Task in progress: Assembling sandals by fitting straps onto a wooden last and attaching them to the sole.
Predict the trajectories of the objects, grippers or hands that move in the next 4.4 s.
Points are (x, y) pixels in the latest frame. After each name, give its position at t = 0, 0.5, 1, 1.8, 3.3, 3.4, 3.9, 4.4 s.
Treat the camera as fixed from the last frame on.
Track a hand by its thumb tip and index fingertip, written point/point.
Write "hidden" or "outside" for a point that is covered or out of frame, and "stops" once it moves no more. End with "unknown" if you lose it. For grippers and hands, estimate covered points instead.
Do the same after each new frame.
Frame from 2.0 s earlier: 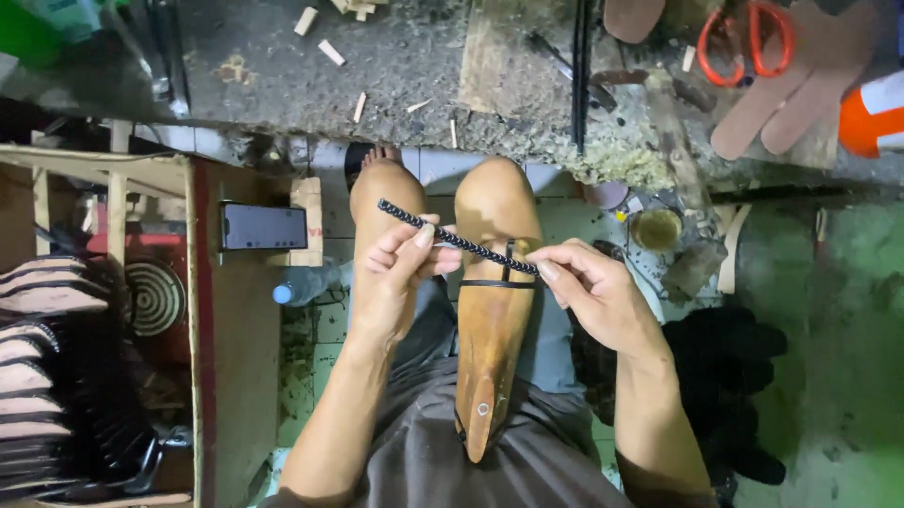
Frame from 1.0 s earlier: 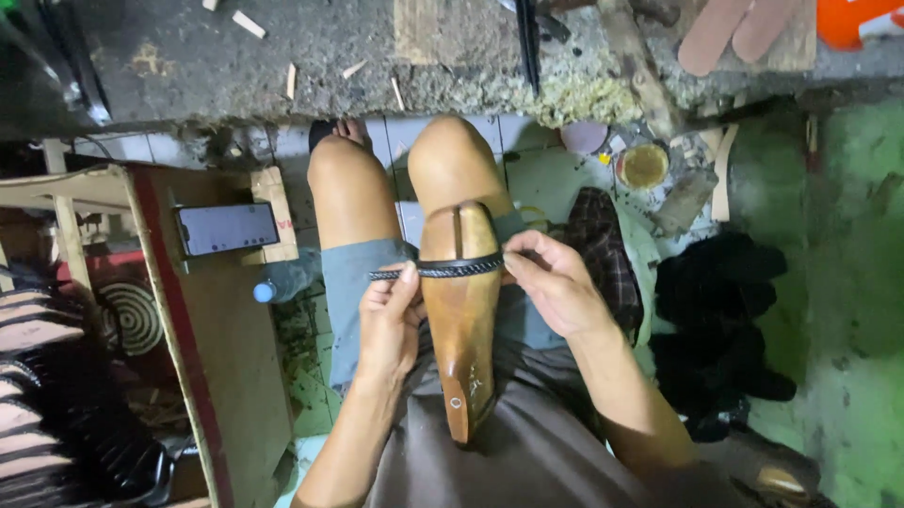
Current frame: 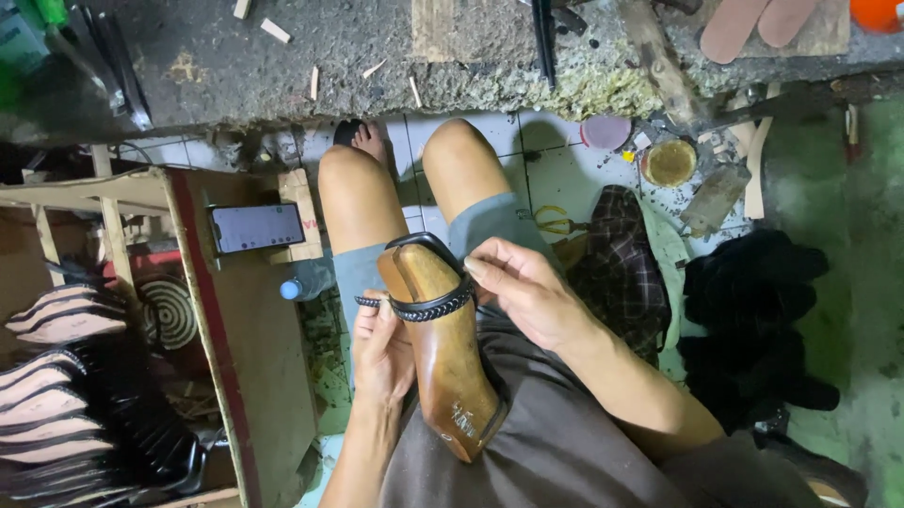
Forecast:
wooden shoe last with sandal sole: (444, 346) (452, 356) (450, 335) (403, 255) (483, 215) (486, 209) (494, 212) (497, 212)
black braided strap: (428, 309) (438, 335) (434, 301) (396, 268) (444, 251) (447, 245) (451, 248) (454, 247)
left hand: (387, 302)/(389, 306) (399, 323)/(394, 319) (413, 317)/(410, 322) (407, 285)/(379, 246) (445, 271)/(432, 235) (446, 270)/(431, 229) (453, 272)/(437, 232) (454, 268)/(441, 230)
right hand: (470, 264)/(461, 265) (490, 288)/(480, 287) (467, 319)/(462, 237) (386, 254)/(374, 201) (469, 261)/(461, 279) (476, 256)/(467, 270) (480, 274)/(473, 292) (480, 274)/(475, 293)

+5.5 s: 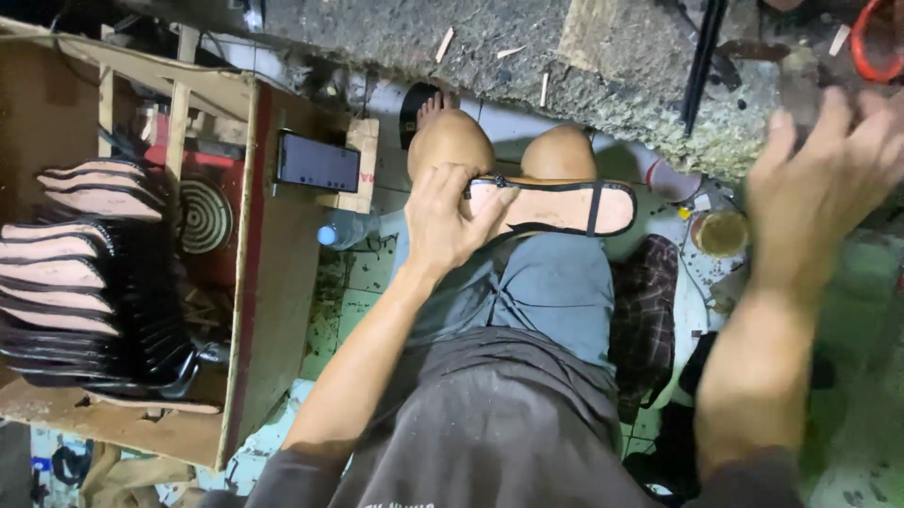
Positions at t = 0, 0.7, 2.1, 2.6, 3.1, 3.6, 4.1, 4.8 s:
wooden shoe last with sandal sole: (534, 206) (517, 200) (518, 248) (497, 250) (535, 285) (581, 299) (585, 301) (578, 299)
black braided strap: (494, 181) (485, 182) (485, 212) (469, 215) (518, 246) (578, 284) (586, 286) (571, 276)
wooden-handled hammer: (799, 92) (619, 210) (536, 286) (534, 229) (810, 114) (857, 139) stops
left hand: (510, 192)/(479, 180) (465, 159)/(461, 190) (555, 168)/(533, 151) (541, 171)/(521, 154) (528, 242)/(539, 206) (601, 310)/(598, 243) (596, 313)/(594, 259) (586, 300)/(578, 247)
right hand: (781, 110)/(832, 92) (605, 225)/(617, 272) (601, 306)/(593, 321) (527, 247)/(544, 246) (781, 135)/(817, 138) (589, 273)/(600, 232) (595, 282)/(613, 251) (574, 282)/(589, 233)

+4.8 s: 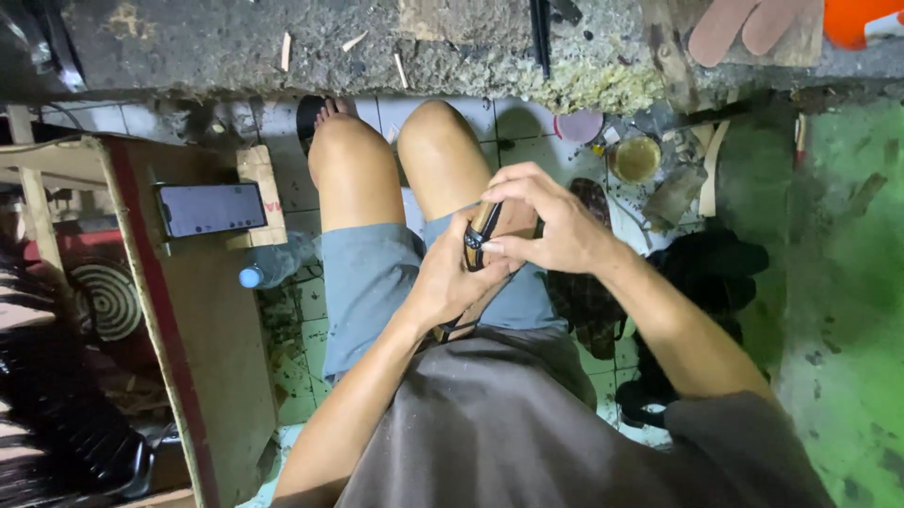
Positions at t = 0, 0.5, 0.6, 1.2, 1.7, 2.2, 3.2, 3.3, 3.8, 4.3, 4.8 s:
wooden shoe last with sandal sole: (484, 261) (482, 263) (484, 267) (406, 281) (383, 261) (460, 310) (467, 304) stops
black braided strap: (475, 241) (471, 240) (462, 250) (337, 272) (330, 237) (449, 273) (454, 250) stops
thin black strap: (538, 37) (538, 37) (538, 37) (538, 37) (538, 37) (538, 37) (401, 131) (428, 144) (626, 216) (516, 246) (414, 236)
thin black strap: (545, 37) (545, 37) (545, 37) (545, 37) (545, 37) (545, 37) (393, 131) (418, 146) (344, 38) outside outside
left hand: (508, 259)/(488, 210) (495, 253)/(485, 213) (487, 251)/(475, 216) (280, 237)/(320, 154) (309, 252)/(394, 206) (410, 273)/(464, 254) (421, 153)/(417, 144) (425, 156)/(423, 149) (358, 50)/(368, 62) (493, 179)/(514, 142) (387, 199)/(413, 176)
right hand: (490, 245)/(487, 193) (481, 244)/(484, 196) (489, 240)/(487, 177) (473, 346)/(483, 259) (446, 359)/(461, 280) (466, 274)/(461, 248) (449, 208)/(447, 196) (466, 176)/(456, 194) (629, 234)/(627, 258) (528, 250)/(524, 250) (480, 275)/(471, 267)

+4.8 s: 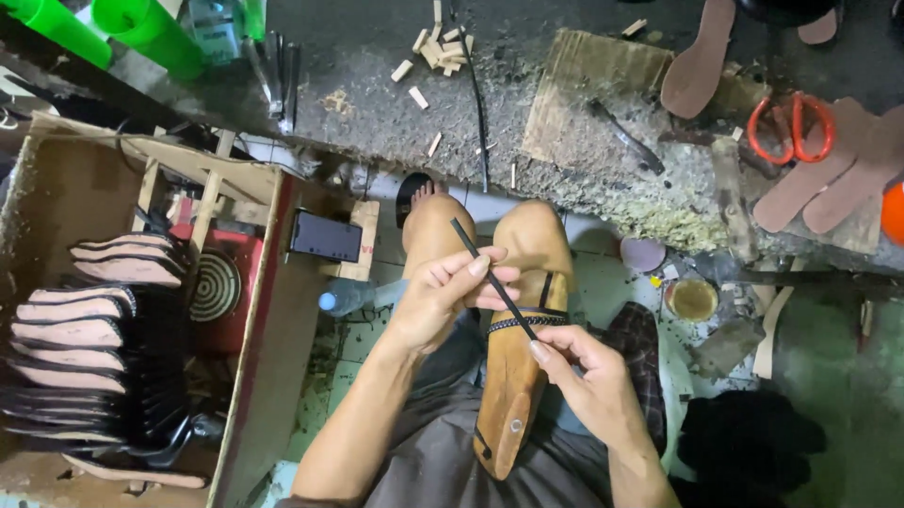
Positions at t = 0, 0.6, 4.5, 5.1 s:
wooden shoe last with sandal sole: (514, 374) (514, 374) (562, 277) (528, 269)
black braided strap: (520, 322) (520, 322) (635, 259) (603, 258)
thin black strap: (506, 296) (509, 305) (526, 308) (516, 289)
left hand: (483, 266)/(505, 254) (513, 298)/(523, 303) (457, 318)/(458, 292) (484, 307)/(498, 275)
right hand: (538, 350)/(530, 342) (533, 355)/(531, 343) (574, 306)/(562, 307) (504, 299)/(502, 292)

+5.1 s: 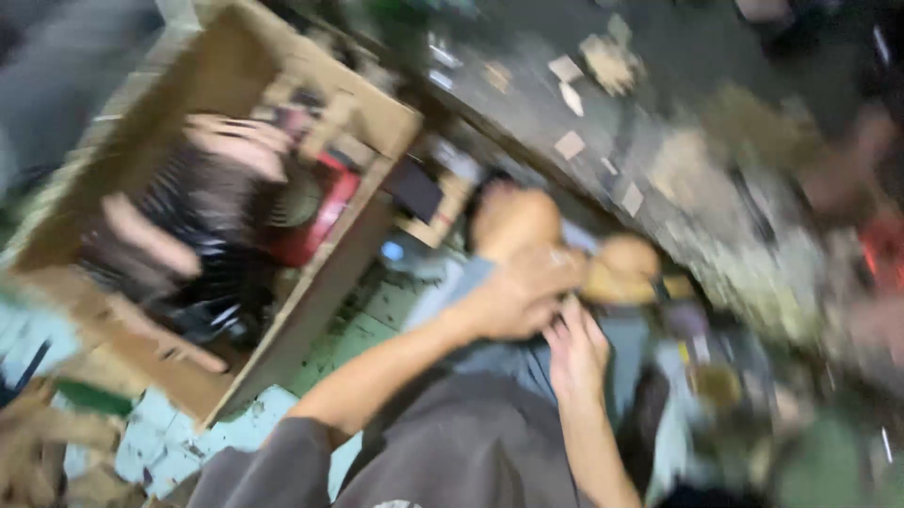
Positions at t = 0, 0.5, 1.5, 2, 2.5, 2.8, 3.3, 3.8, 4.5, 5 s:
wooden shoe last with sandal sole: (607, 279) (605, 280) (599, 272) (615, 281) (589, 295) (587, 297) (607, 305) (613, 306) (610, 301) (593, 283)
black braided strap: (684, 292) (658, 284) (653, 279) (668, 288) hidden hidden hidden hidden hidden hidden
wooden-handled hammer: (842, 296) (842, 296) (842, 296) (842, 296) (842, 296) (842, 296) (842, 296) (842, 296) (842, 296) (838, 264)
thin black strap: (586, 295) (584, 276) (576, 266) (587, 274) (592, 288) (596, 297) (601, 312) (601, 314) (606, 309) (609, 291)
left hand: (560, 299)/(586, 274) (562, 302)/(579, 275) (576, 297)/(565, 282) (574, 314)/(584, 288) (589, 320)/(613, 277) (603, 321)/(617, 296) (598, 332)/(613, 314) (598, 336)/(608, 302) (616, 335)/(623, 284) (622, 279)/(611, 260)
right hand: (568, 301)/(564, 295) (578, 311)/(575, 306) (555, 312)/(552, 314) (576, 305)/(574, 309) (602, 322)/(613, 333) (581, 343)/(592, 349) (609, 351)/(588, 349) (599, 358)/(587, 365) (601, 345)/(590, 350) (834, 272)/(837, 292)

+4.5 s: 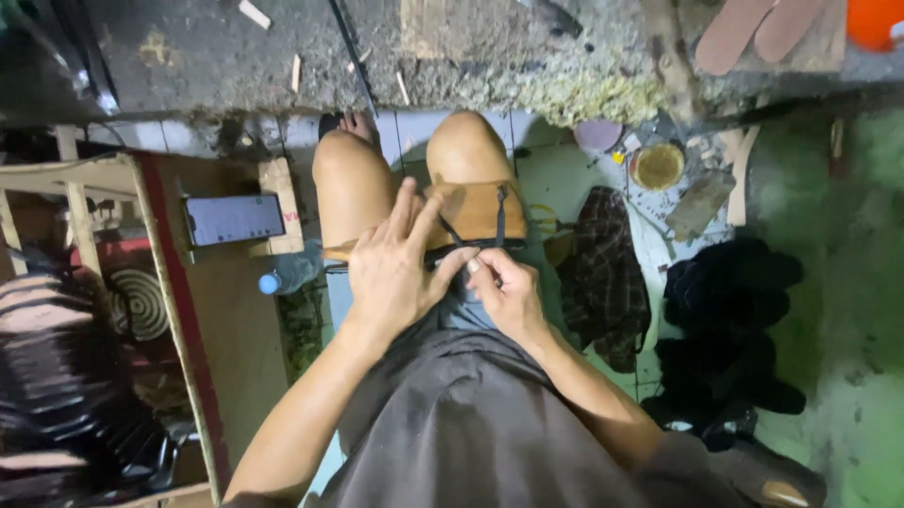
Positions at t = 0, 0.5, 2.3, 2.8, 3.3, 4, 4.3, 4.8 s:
wooden shoe last with sandal sole: (441, 226) (417, 215) (403, 211) (402, 217) (394, 241) (391, 286) (387, 314) (353, 331)
wooden-handled hammer: (672, 56) (648, 16) (593, 340) (475, 186) (628, 59) stops
thin black strap: (449, 230) (438, 213) (426, 203) (411, 218) (393, 237) (373, 279) (379, 306) (384, 354)
left hand: (468, 254)/(441, 200) (435, 196)/(424, 176) (436, 236)/(401, 181) (437, 241)/(409, 178) (414, 272)/(394, 233) (396, 326)/(380, 291) (269, 325)/(219, 288) (246, 319)/(248, 218)
right hand: (472, 264)/(467, 274) (651, 27)/(666, 47) (528, 292)/(535, 309) (494, 203)/(517, 210) (496, 173)/(476, 200) (446, 274)/(444, 282) (462, 336)/(453, 273) (430, 386)/(443, 335)

